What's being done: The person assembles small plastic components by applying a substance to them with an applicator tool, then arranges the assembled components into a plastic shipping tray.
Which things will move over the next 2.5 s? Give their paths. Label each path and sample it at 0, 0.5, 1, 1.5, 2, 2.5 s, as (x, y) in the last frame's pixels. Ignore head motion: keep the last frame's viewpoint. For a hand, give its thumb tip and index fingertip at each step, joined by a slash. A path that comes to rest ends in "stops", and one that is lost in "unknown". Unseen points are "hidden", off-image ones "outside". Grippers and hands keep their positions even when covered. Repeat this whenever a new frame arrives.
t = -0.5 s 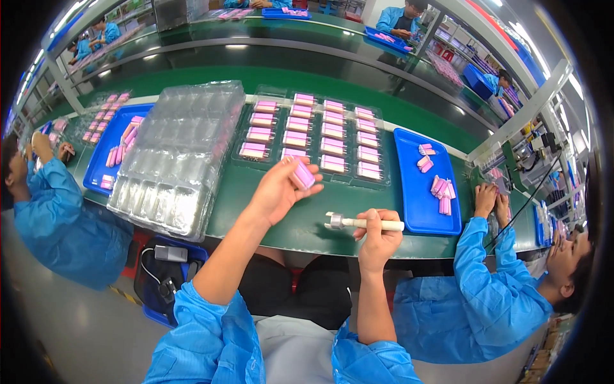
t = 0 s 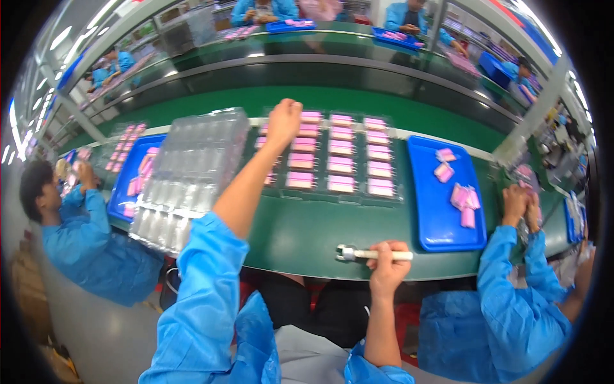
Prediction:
left hand: (303, 102)/(300, 104) (304, 114)/(288, 103) (310, 125)/(301, 110) (207, 140)/(200, 133) (193, 182)/(188, 183) (191, 178)/(188, 178)

